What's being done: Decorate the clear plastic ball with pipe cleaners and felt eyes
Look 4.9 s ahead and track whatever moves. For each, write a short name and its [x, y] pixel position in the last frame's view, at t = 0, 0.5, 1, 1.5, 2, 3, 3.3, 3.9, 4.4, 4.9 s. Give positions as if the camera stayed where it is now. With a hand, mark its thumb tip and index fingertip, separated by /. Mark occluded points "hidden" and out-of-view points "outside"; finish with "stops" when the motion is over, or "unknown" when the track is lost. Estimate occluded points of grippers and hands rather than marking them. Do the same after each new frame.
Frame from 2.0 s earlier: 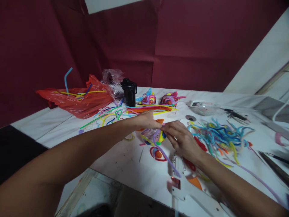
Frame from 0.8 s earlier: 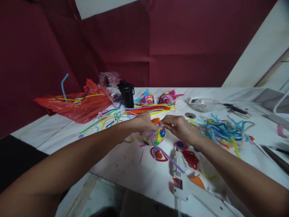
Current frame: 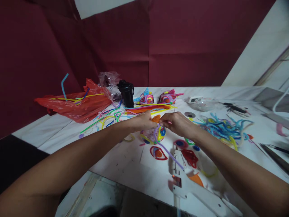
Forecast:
decorated clear plastic ball with orange fins: [154, 133] [154, 131] [156, 129] [157, 128] [157, 128] [155, 128] stops
light purple pipe cleaner: [160, 144] [158, 143] [158, 138] [159, 138] [162, 143] [163, 147] [163, 145] [164, 145] [164, 144] [163, 142]
left hand: [157, 128]/[153, 122] [156, 127]/[153, 122] [151, 127]/[152, 119] [157, 133]/[156, 131] [161, 137]/[162, 136] [159, 141]/[160, 140] [159, 141]/[160, 140] [161, 144]/[161, 142] [161, 145]/[162, 141] [158, 144]/[162, 142]
right hand: [162, 123]/[161, 126] [162, 123]/[158, 122] [163, 121]/[164, 123] [164, 121]/[165, 123] [166, 122]/[166, 123] [164, 122]/[157, 122] [164, 122]/[157, 122] [163, 122]/[154, 121] [162, 122]/[152, 122] [162, 122]/[156, 123]

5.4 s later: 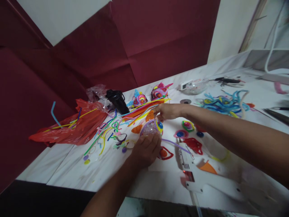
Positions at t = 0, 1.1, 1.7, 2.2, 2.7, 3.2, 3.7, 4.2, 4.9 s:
light purple pipe cleaner: [165, 140] [161, 140] [159, 139] [158, 137] [157, 136] [157, 139] [156, 138] [159, 138] [147, 122]
left hand: [159, 144]/[163, 140] [158, 145]/[160, 139] [154, 142]/[157, 137] [153, 140]/[156, 134] [153, 142]/[156, 134] [157, 137]/[152, 134] [159, 139]/[149, 132] [157, 134]/[149, 135] [150, 139]/[150, 132]

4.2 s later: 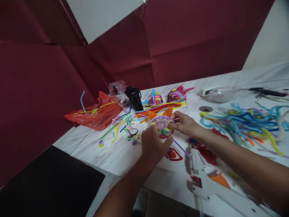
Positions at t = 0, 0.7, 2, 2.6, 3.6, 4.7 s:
light purple pipe cleaner: [171, 137] [161, 121] [163, 120] [163, 119] [164, 119] [156, 120]
left hand: [170, 134]/[161, 132] [161, 137]/[162, 130] [161, 132]/[161, 132] [161, 130]/[162, 131] [161, 127]/[162, 130] [156, 124]/[160, 124]

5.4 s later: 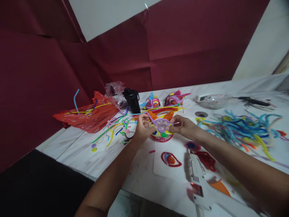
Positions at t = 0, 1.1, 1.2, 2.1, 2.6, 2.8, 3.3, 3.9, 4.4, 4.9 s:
white hot glue gun: [203, 189] [203, 189] [203, 189] [204, 189] [214, 184] [202, 167] [193, 149] [190, 144] [191, 144] [191, 147]
left hand: [156, 127]/[149, 116] [158, 126]/[158, 120] [158, 126]/[158, 120] [157, 124]/[156, 120] stops
right hand: [165, 130]/[171, 124] [166, 129]/[172, 120] [166, 128]/[172, 120] [223, 201]/[203, 180] [229, 199]/[213, 165] [214, 177]/[200, 156] [196, 156]/[190, 152] [192, 153]/[191, 153] [192, 154]/[190, 153] [192, 154]/[191, 155]

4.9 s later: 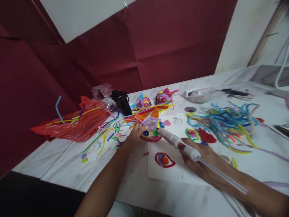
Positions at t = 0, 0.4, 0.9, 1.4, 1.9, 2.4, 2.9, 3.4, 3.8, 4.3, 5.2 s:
white hot glue gun: [182, 146] [182, 148] [182, 144] [183, 142] [183, 147] [183, 143] [184, 146] [184, 150] [182, 151] [179, 151] [187, 154]
right hand: [184, 154]/[183, 155] [184, 156]/[184, 157] [184, 153]/[183, 155] [184, 151]/[184, 153] [185, 156]/[182, 156] [185, 152]/[185, 155] [185, 155]/[184, 157] [184, 159]/[184, 161] [182, 161]/[182, 162] [181, 160]/[180, 161] [187, 163]/[182, 159]

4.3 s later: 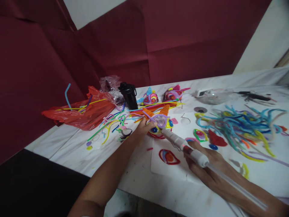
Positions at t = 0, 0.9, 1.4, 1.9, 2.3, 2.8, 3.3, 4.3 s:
white hot glue gun: [188, 149] [196, 153] [200, 178] [196, 183] stops
right hand: [188, 158]/[187, 159] [194, 162]/[189, 157] [216, 186]/[195, 161] [199, 153]/[190, 151] [172, 121]/[168, 119] [164, 122]/[167, 120] [166, 123]/[167, 120] [166, 124]/[166, 122]

